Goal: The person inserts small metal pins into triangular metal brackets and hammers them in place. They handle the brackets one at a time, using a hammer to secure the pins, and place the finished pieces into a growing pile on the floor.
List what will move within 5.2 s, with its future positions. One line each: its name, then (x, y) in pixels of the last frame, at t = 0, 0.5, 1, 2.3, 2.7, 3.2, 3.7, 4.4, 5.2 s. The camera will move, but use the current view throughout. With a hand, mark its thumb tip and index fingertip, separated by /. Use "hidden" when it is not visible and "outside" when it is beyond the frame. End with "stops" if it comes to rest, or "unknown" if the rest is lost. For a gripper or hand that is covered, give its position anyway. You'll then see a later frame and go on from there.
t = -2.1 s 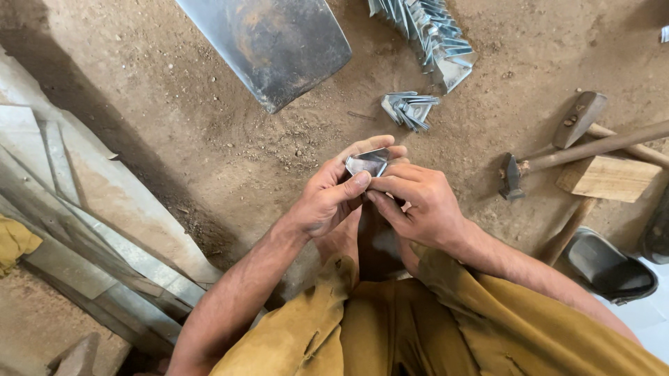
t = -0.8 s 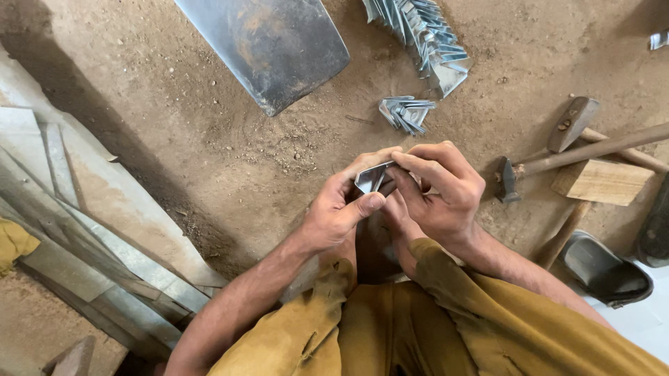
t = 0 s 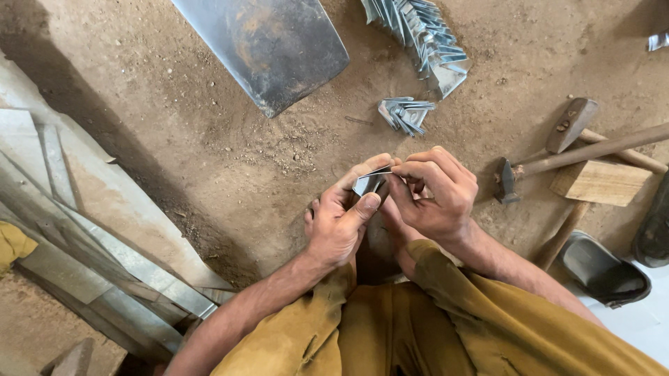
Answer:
nested triangular metal brackets: (371, 183) (381, 209) (386, 289) (456, 101) (420, 51) (418, 43) stops
nested triangular metal brackets: hidden hidden hidden hidden hidden (418, 100) (427, 144) (382, 248) (379, 240)
left hand: (377, 196)/(384, 160) (371, 221)/(392, 180) (362, 283)/(358, 274) (361, 179)/(366, 158) (358, 179)/(363, 164) (352, 171)/(357, 159) (367, 183)/(371, 144) (366, 254)/(372, 248) (374, 248)/(362, 234)
right hand: (391, 172)/(400, 168) (396, 192)/(399, 182) (415, 241)/(415, 237) (446, 125)/(455, 108) (418, 76)/(413, 58) (423, 124)/(425, 100) (434, 163)/(427, 156) (396, 266)/(388, 246) (387, 248)/(397, 237)

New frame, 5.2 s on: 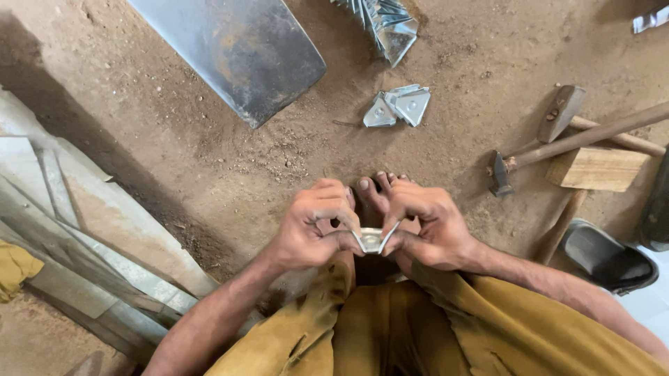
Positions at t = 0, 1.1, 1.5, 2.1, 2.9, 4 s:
nested triangular metal brackets: (373, 240) (352, 172) (352, 172) (352, 173) (348, 167) (284, 156)
left hand: (368, 249)/(355, 236) (352, 182)/(363, 155) (359, 187)/(363, 155) (365, 188)/(366, 153) (361, 184)/(363, 150) (288, 167)/(293, 142)
right hand: (382, 247)/(391, 236) (369, 202)/(362, 189) (367, 201)/(360, 188) (370, 199)/(366, 188) (367, 192)/(364, 186) (412, 124)/(413, 116)

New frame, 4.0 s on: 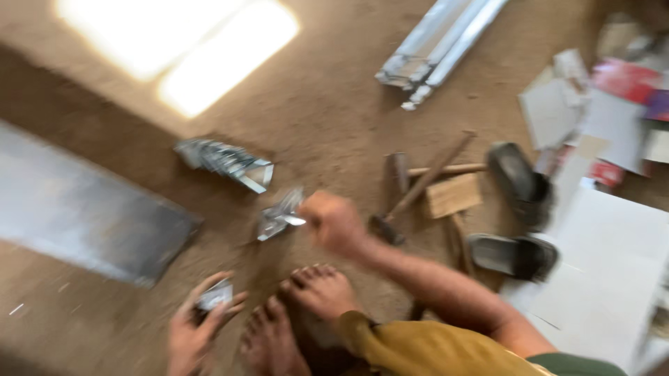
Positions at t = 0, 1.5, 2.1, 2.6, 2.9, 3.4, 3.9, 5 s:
nested triangular metal brackets: (215, 296) (246, 281) (250, 282) (261, 276) (261, 279) (224, 287) (253, 280) (244, 285)
triangular metal bracket: (292, 207) (298, 137) stops
triangular metal bracket: hidden (279, 274) (306, 149) stops
triangular metal bracket: hidden hidden hidden hidden hidden (318, 189) (316, 158) (316, 158)
left hand: (222, 304)/(221, 279) (269, 293)/(262, 262) (265, 289)/(265, 263) (278, 284)/(278, 255) (282, 286)/(280, 260) (246, 288)/(240, 264) (265, 283)/(268, 258) (267, 290)/(261, 266)
right hand: (305, 221)/(301, 215) (308, 270)/(304, 267) (291, 269)/(283, 259) (291, 297)/(281, 286) (293, 291)/(286, 286) (335, 198)/(332, 195) (294, 282)/(284, 274) (318, 245)/(312, 243)

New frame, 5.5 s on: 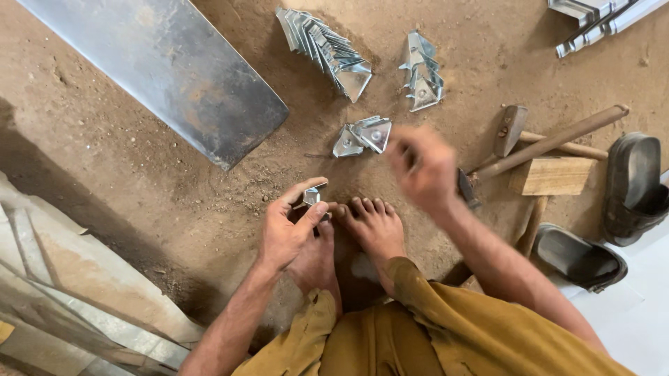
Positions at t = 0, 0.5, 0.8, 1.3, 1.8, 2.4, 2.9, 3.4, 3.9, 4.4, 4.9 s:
nested triangular metal brackets: (311, 196) (434, 107) (419, 72) stops
triangular metal bracket with tab: hidden hidden (375, 132) (372, 138) (365, 180) (349, 211) (349, 211) (348, 213) (349, 225) (348, 239) (347, 240)
left hand: (324, 206)/(325, 182) (332, 209)/(334, 187) (327, 211)/(329, 192) (331, 207)/(334, 189) (348, 211)/(341, 171) (337, 217)/(340, 199) (335, 217)/(338, 202) (334, 217)/(339, 203) (329, 225)/(338, 223) (334, 241)/(338, 241) (337, 246)/(339, 239)
right hand: (390, 145)/(388, 134) (421, 123)/(427, 124) (416, 95)/(425, 83) (377, 159)/(384, 146) (394, 183)/(386, 184) (374, 206)/(362, 209) (373, 206)/(359, 208) (374, 206)/(360, 206) (371, 212)/(357, 215) (362, 238)/(358, 235) (362, 241)/(359, 235)

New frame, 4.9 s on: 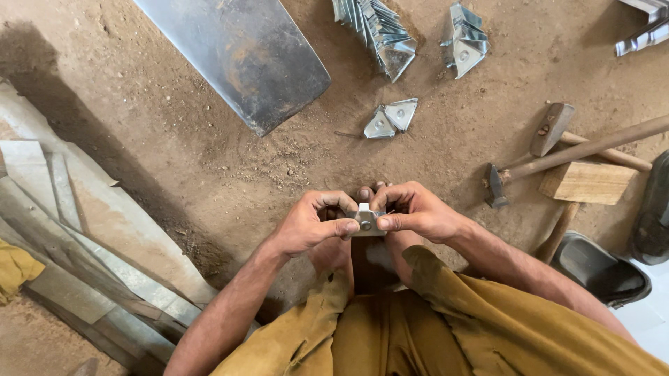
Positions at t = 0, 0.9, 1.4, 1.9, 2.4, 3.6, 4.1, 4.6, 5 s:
triangular metal bracket with tab: (366, 222) (351, 207) (349, 204) (350, 204) (347, 203) (349, 201) (348, 198) (347, 196) (351, 200)
triangular metal bracket: (378, 125) (378, 125) (379, 123) (386, 157) (372, 157) (365, 146) stops
triangular metal bracket: (401, 113) (405, 112) (425, 115) (425, 115) (425, 115) (404, 141) stops
left hand: (355, 227)/(358, 221) (346, 215)/(341, 213) (345, 211)/(341, 211) (344, 211)/(339, 212) (342, 212)/(336, 212) (339, 208)/(333, 208) stops
right hand: (381, 226)/(378, 220) (414, 135)/(417, 128) (394, 139)/(393, 130) (411, 151)/(398, 156) (390, 151)/(382, 151) (428, 141)/(419, 147) (431, 137)/(424, 140) (429, 139)/(416, 135) (425, 144)/(416, 136)

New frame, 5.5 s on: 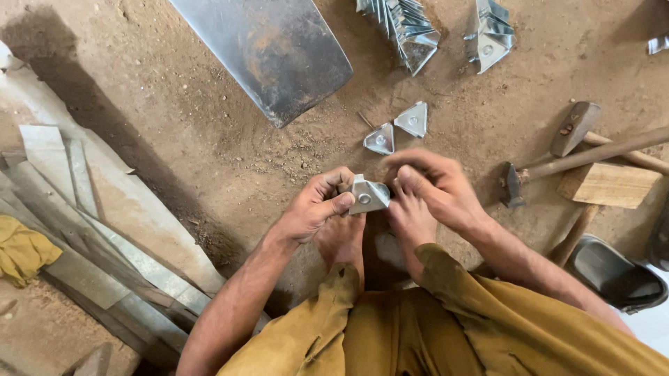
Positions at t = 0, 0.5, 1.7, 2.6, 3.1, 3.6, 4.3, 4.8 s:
triangular metal bracket with tab: (367, 195) (370, 196) (298, 120) (294, 107) (296, 111) (294, 114) (299, 115) (288, 105)
long wooden-handled hammer: (592, 156) (592, 156) (615, 145) (390, 152) (401, 122) (383, 115) (414, 29) (414, 37)
left hand: (354, 198)/(347, 200) (359, 194)/(366, 187) (299, 120)/(292, 105) (297, 108)/(282, 86) (294, 112)/(277, 92) (291, 114)/(274, 89) (292, 118)/(275, 100) (275, 115)/(267, 95)
right hand: (402, 172)/(390, 163) (386, 197)/(379, 196) (544, 169)/(557, 157) (418, 144)/(396, 103) (428, 130)/(414, 88) (423, 127)/(403, 90) (456, 71)/(453, 8) (434, 103)/(452, 98)

